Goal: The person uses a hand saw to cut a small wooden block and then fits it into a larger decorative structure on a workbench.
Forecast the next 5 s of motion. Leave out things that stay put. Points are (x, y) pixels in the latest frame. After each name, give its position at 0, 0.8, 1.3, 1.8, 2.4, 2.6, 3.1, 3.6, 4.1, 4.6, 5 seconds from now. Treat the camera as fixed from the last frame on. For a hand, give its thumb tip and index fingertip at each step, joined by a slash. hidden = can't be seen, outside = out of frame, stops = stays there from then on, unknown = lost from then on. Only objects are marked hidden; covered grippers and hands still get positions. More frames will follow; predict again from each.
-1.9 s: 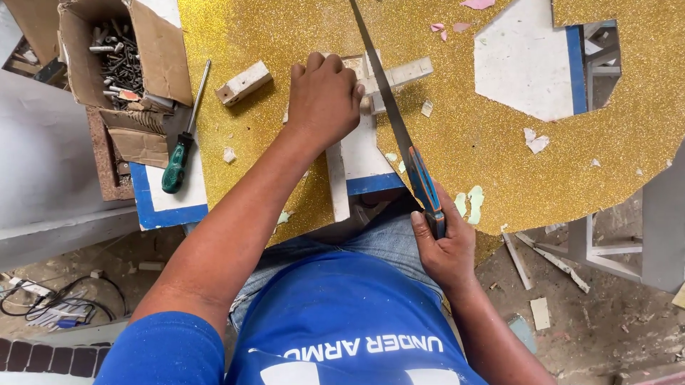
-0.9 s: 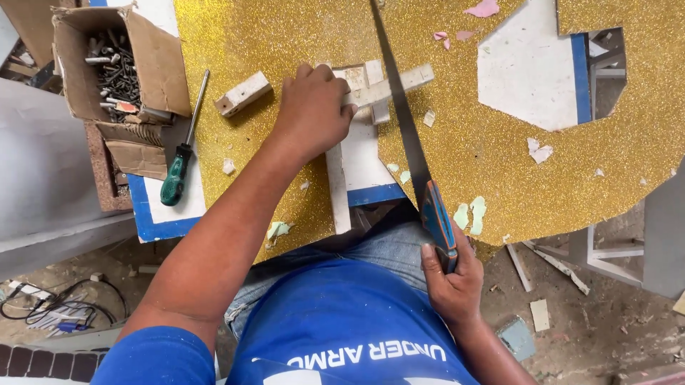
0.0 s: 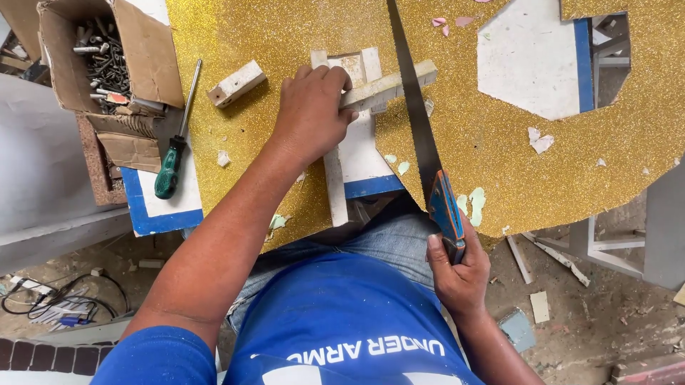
hand saw with blue and orange handle: (420, 124) (392, 130) (387, 129) (390, 131) (392, 137) (379, 96) (383, 114) (409, 181) (390, 133) (365, 57) (406, 171)
long pale wooden stick: (365, 96) (361, 85) (359, 86) (355, 86) (357, 90) (357, 86) stops
left hand: (355, 114)/(346, 94) (345, 69)/(349, 62) (364, 80)/(346, 91) (366, 74)/(344, 91) (367, 79)/(346, 92) (363, 78)/(346, 82) (367, 77)/(348, 91) (366, 77)/(346, 94) (366, 74)/(346, 91) stops
right hand: (432, 240)/(448, 210) (417, 242)/(432, 209) (415, 245)/(429, 205) (417, 245)/(431, 202) (417, 241)/(428, 203) (401, 203)/(414, 169) (408, 218)/(416, 183) (441, 290)/(451, 252) (419, 243)/(428, 209) (394, 163)/(399, 126) (443, 286)/(452, 247)

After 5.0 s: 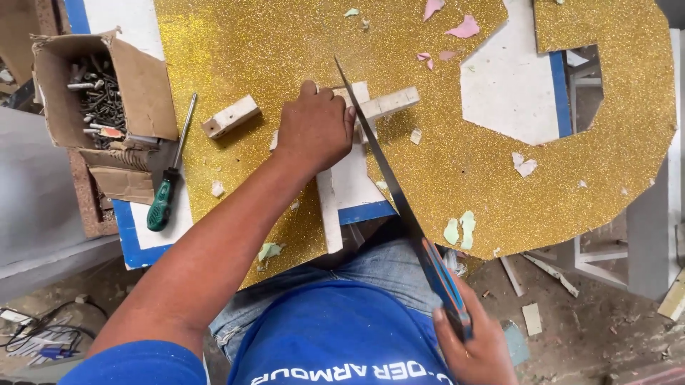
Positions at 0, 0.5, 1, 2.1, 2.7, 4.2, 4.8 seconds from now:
hand saw with blue and orange handle: (398, 198) (386, 171) (352, 88) (391, 176) (404, 203) (380, 152) (356, 102)
right hand: (438, 312)/(445, 272) (420, 283)/(430, 246) (384, 189)/(387, 151) (429, 284)/(433, 258) (444, 316)/(450, 282) (413, 251)/(421, 219) (381, 202)/(389, 160)

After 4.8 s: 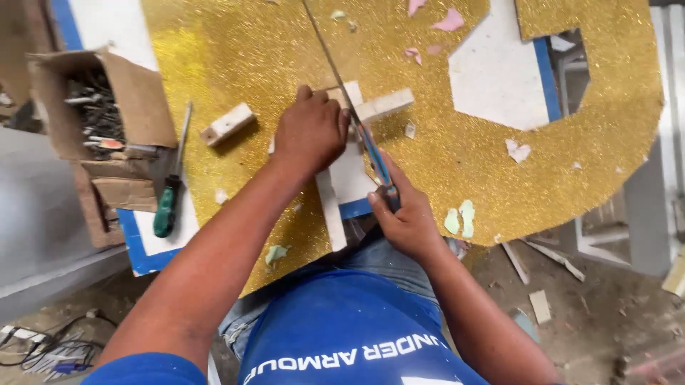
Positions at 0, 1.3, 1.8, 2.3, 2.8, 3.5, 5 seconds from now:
hand saw with blue and orange handle: (347, 98) (356, 105) (399, 193) (372, 142) (343, 76) (345, 80) (345, 82)
long pale wooden stick: (342, 120) (340, 108) stops
left hand: (348, 110)/(332, 118) (349, 96)/(330, 110) (344, 96)/(328, 114) (342, 91)/(330, 111) stops
right hand: (378, 194)/(383, 153) (386, 193)/(387, 173) (444, 305)/(448, 271) (405, 236)/(411, 203) (378, 162)/(372, 143) (380, 169)/(377, 147) (380, 173)/(380, 143)

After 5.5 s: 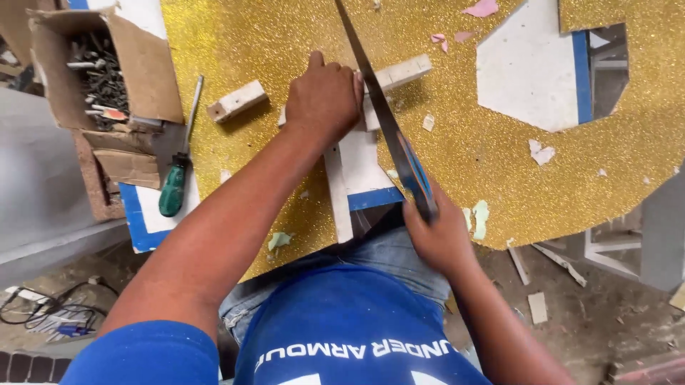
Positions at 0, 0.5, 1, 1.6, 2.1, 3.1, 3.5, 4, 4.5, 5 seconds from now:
hand saw with blue and orange handle: (381, 107) (418, 195) (388, 124) (362, 64) (385, 121) (385, 120) (375, 99) (417, 196) (386, 131) (375, 97)
right hand: (409, 204)/(409, 183) (455, 312)/(462, 273) (416, 225)/(416, 199) (394, 163)/(389, 152) (412, 221)/(414, 200) (410, 223)/(416, 192) (406, 202)/(411, 179) (449, 306)/(454, 273) (416, 232)/(421, 206) (404, 195)/(408, 185)

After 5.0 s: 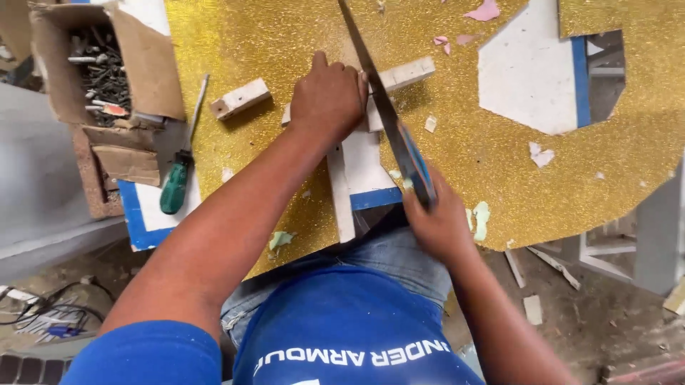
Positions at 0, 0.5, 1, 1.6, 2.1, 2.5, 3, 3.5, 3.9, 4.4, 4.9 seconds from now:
hand saw with blue and orange handle: (380, 96) (374, 75) (382, 95) (376, 74) (407, 170) (378, 89) (421, 200) (392, 128) (382, 103) (426, 210) (388, 112)
left hand: (371, 73)/(350, 92) (365, 67)/(350, 81) (358, 73)/(355, 77) (368, 69)/(350, 85) (366, 70)/(348, 96) (366, 79)/(348, 89) (366, 71)/(348, 99) stops
right hand: (409, 194)/(412, 185) (389, 160)/(393, 128) (389, 157)/(386, 137) (389, 168)/(404, 122) (439, 283)/(450, 244) (403, 183)/(413, 153) (457, 311)/(465, 275) (425, 232)/(433, 198) (411, 202)/(419, 170) (462, 316)/(473, 280) (415, 216)/(424, 183)

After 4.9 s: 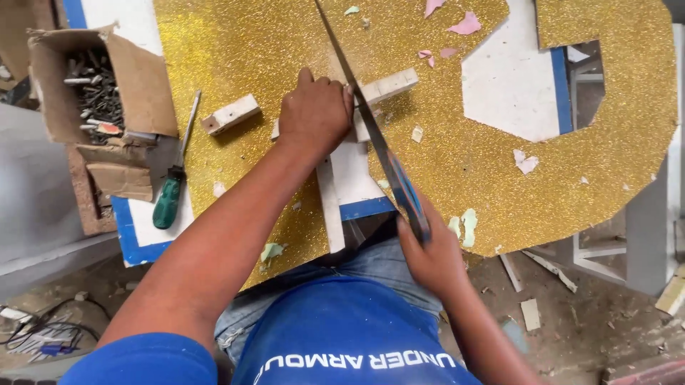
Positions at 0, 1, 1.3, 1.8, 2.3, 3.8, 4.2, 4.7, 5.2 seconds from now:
hand saw with blue and orange handle: (371, 124) (400, 193) (351, 76) (386, 156) (402, 194) (400, 207) (350, 80) (382, 156) (393, 179)
right hand: (402, 224)/(409, 192) (437, 299)/(447, 264) (382, 173)/(390, 140) (421, 259)/(426, 230) (439, 304)/(449, 270) (430, 309)/(441, 271) (379, 173)/(383, 137) (411, 252)/(420, 221) (429, 289)/(438, 256)

